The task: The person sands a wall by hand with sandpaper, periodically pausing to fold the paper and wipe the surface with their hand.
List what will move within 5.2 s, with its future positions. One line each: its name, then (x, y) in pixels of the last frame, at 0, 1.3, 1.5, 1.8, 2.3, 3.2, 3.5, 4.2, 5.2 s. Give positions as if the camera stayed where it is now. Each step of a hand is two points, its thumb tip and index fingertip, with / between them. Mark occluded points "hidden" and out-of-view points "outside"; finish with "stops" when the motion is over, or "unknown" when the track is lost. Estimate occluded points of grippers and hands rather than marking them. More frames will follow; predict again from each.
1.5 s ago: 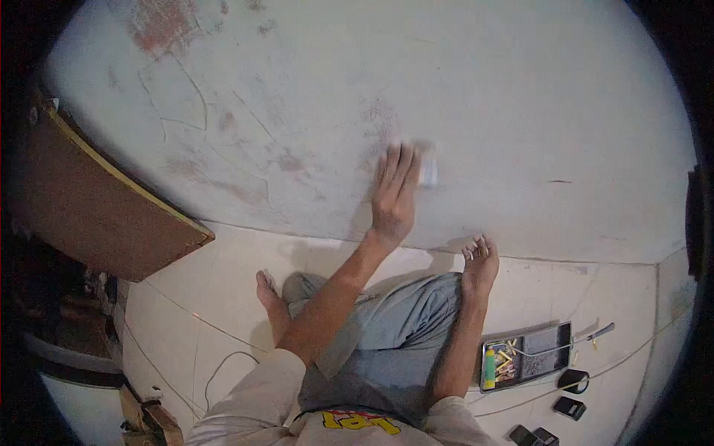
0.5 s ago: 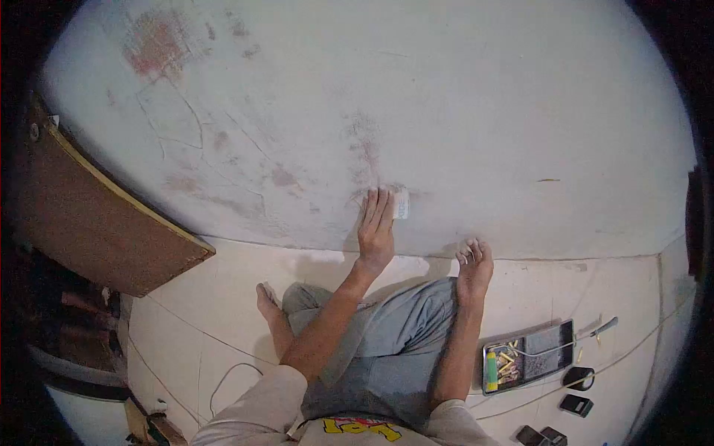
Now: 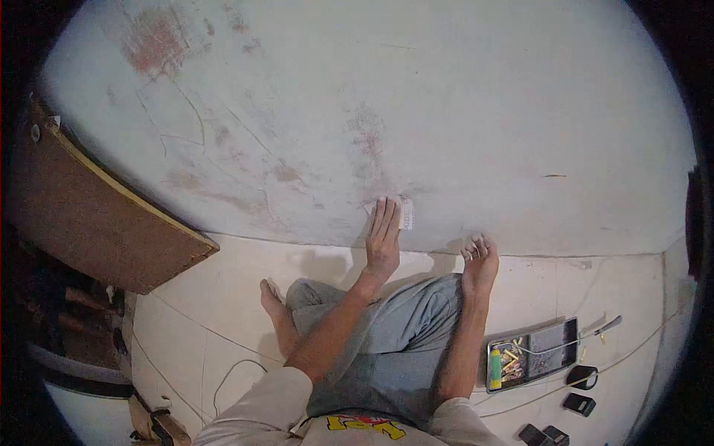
folded reddish sandpaper with white backing: (397, 214) (406, 188) (404, 163) (389, 224) (380, 260) (374, 255) (360, 236) (389, 207) (394, 205)
left hand: (394, 222)/(397, 200) (400, 200)/(403, 176) (392, 174)/(391, 147) (392, 238)/(393, 220) (379, 256)/(382, 245) (378, 262)/(367, 240) (358, 232)/(350, 217) (396, 215)/(391, 189) (400, 208)/(394, 185)
right hand: (489, 236)/(481, 230) (491, 235)/(484, 232) (488, 236)/(480, 230) (488, 235)/(480, 229) (395, 248)/(394, 249) (422, 238)/(424, 229) stops

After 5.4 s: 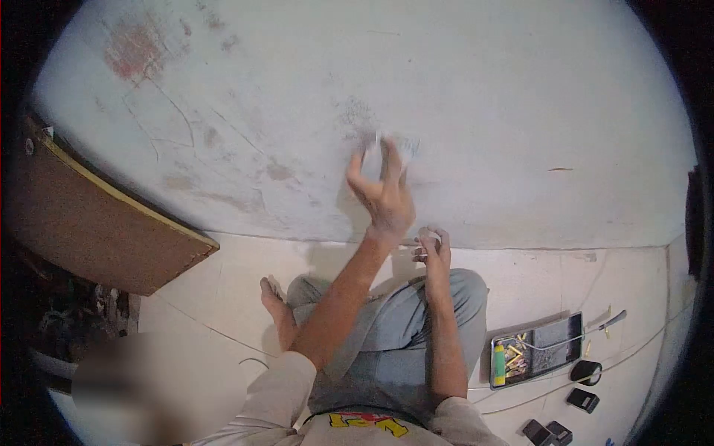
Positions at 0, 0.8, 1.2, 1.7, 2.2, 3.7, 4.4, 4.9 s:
folded reddish sandpaper with white backing: (387, 157) (382, 192) (383, 159) (387, 156) (383, 126) (392, 133) (392, 180) (394, 193)
left hand: (400, 165)/(389, 136) (392, 200)/(383, 176) (394, 170)/(385, 140) (398, 170)/(387, 140) (400, 138)/(382, 104) (403, 146)/(396, 115) (400, 189)/(394, 164) (399, 198)/(396, 174)

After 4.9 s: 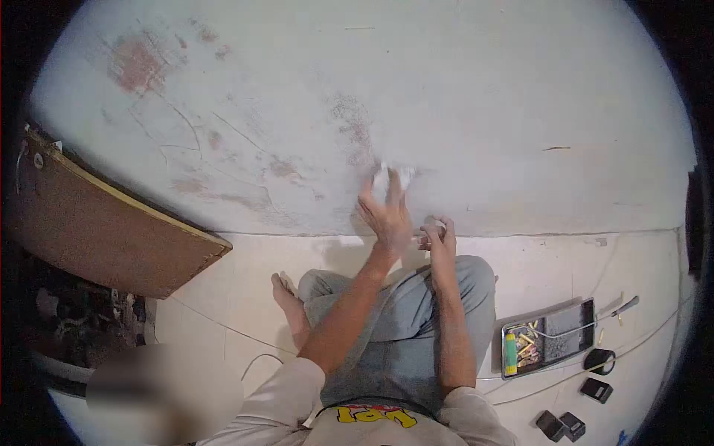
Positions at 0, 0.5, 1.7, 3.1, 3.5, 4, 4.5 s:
folded reddish sandpaper with white backing: (393, 182) (389, 170) (391, 194) (369, 103) (390, 149) (387, 142) (392, 147)
left hand: (398, 187)/(392, 163) (399, 178)/(388, 153) (399, 200)/(392, 177) (391, 114)/(367, 81) (399, 160)/(392, 131) (396, 153)/(388, 124) (393, 161)/(390, 129)
right hand: (429, 222)/(433, 213) (428, 222)/(432, 214) (429, 222)/(434, 214) (415, 237)/(412, 238) (403, 242)/(408, 231) stops

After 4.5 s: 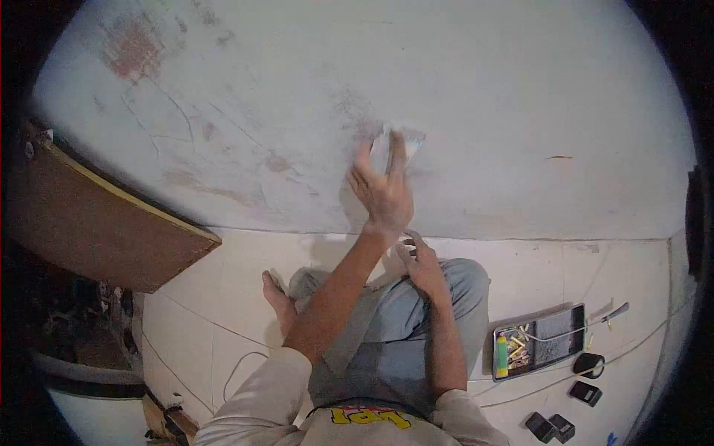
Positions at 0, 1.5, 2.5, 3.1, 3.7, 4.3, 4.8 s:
folded reddish sandpaper with white backing: (396, 147) (395, 169) (390, 161) (388, 175) (389, 187) (371, 218) (436, 228)
left hand: (395, 162)/(395, 129) (394, 184)/(394, 152) (392, 171)/(388, 141) (394, 185)/(390, 156) (392, 201)/(389, 174) (370, 216)/(376, 210) (386, 232)/(389, 235)
right hand: (401, 245)/(408, 229) (402, 245)/(409, 227) (399, 246)/(407, 228) (400, 245)/(408, 228) (401, 246)/(410, 229) (414, 224)/(400, 225) (434, 221)/(427, 220)

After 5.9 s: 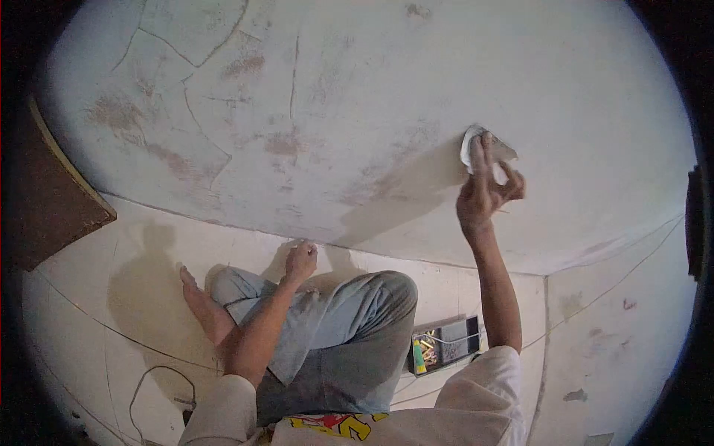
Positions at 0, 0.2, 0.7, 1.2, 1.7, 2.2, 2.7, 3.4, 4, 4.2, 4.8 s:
folded reddish sandpaper with white backing: (484, 149) (413, 193) (409, 191) (406, 191) (401, 187) (429, 168) (454, 153) (441, 173) (421, 168) (412, 174) (428, 169)
left hand: (314, 245)/(311, 246) (315, 246)/(313, 247) (313, 247)/(312, 248) (315, 246)/(313, 246) (313, 247)/(312, 246) (312, 251)/(313, 248) (314, 249)/(317, 250) (326, 262)/(319, 249) (310, 268)/(306, 259) (321, 260)/(319, 254) (321, 257)/(318, 249)
right hand: (441, 177)/(443, 157) (419, 201)/(408, 187) (419, 195)/(403, 186) (415, 192)/(411, 176) (416, 188)/(410, 174) (433, 178)/(428, 163) (420, 183)/(409, 169) (441, 187)/(437, 164) (444, 176)/(432, 158) (410, 189)/(405, 164) (431, 186)/(422, 171)

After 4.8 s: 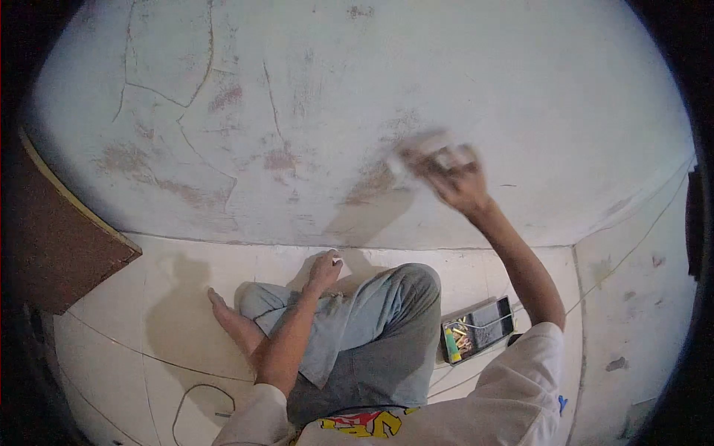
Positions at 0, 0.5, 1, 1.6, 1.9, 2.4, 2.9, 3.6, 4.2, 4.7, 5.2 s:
folded reddish sandpaper with white backing: (418, 155) (411, 166) (395, 184) (429, 146) (432, 137) (438, 137) (412, 156) (397, 176) (395, 178) (393, 182) (407, 231)
right hand: (426, 170)/(413, 158) (423, 175)/(410, 162) (411, 189)/(395, 180) (428, 169)/(413, 157) (428, 162)/(416, 150) (429, 163)/(416, 150) (417, 181)/(403, 167) (417, 178)/(402, 170) (416, 185)/(400, 175) (410, 195)/(395, 183) (418, 227)/(413, 216)

